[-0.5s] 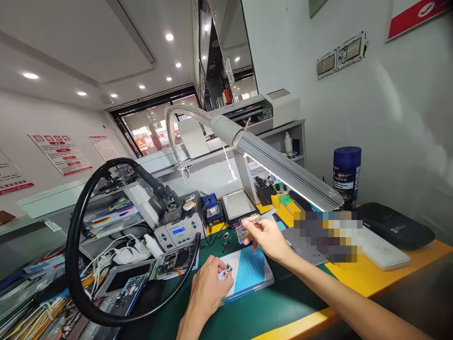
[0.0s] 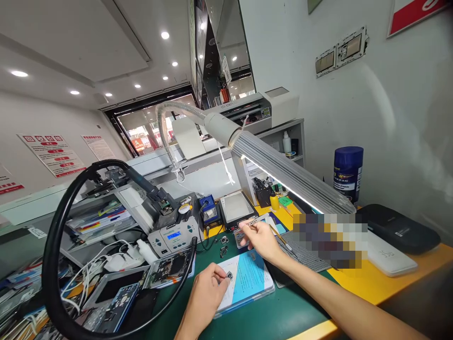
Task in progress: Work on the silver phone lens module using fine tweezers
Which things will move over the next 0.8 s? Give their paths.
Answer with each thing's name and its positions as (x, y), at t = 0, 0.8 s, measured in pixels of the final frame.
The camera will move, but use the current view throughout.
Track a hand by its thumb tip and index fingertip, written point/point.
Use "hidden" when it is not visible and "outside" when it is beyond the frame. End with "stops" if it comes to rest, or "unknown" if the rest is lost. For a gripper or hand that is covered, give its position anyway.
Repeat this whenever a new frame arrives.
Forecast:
silver phone lens module: (229, 275) (197, 190)
fine metal tweezers: (253, 228) (241, 183)
left hand: (230, 277)/(225, 280) (198, 193)/(194, 191)
right hand: (237, 225)/(237, 225) (218, 177)/(220, 177)

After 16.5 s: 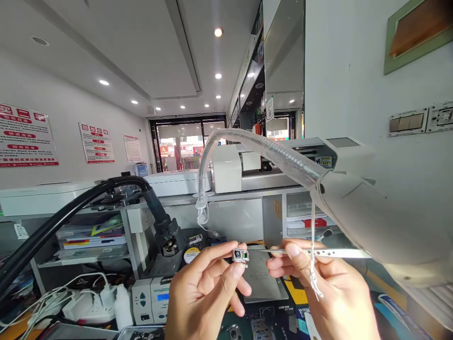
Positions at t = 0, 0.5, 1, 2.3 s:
silver phone lens module: (241, 255) (245, 281) hidden hidden
left hand: (242, 262)/(242, 248) (246, 283)/(245, 273) unknown

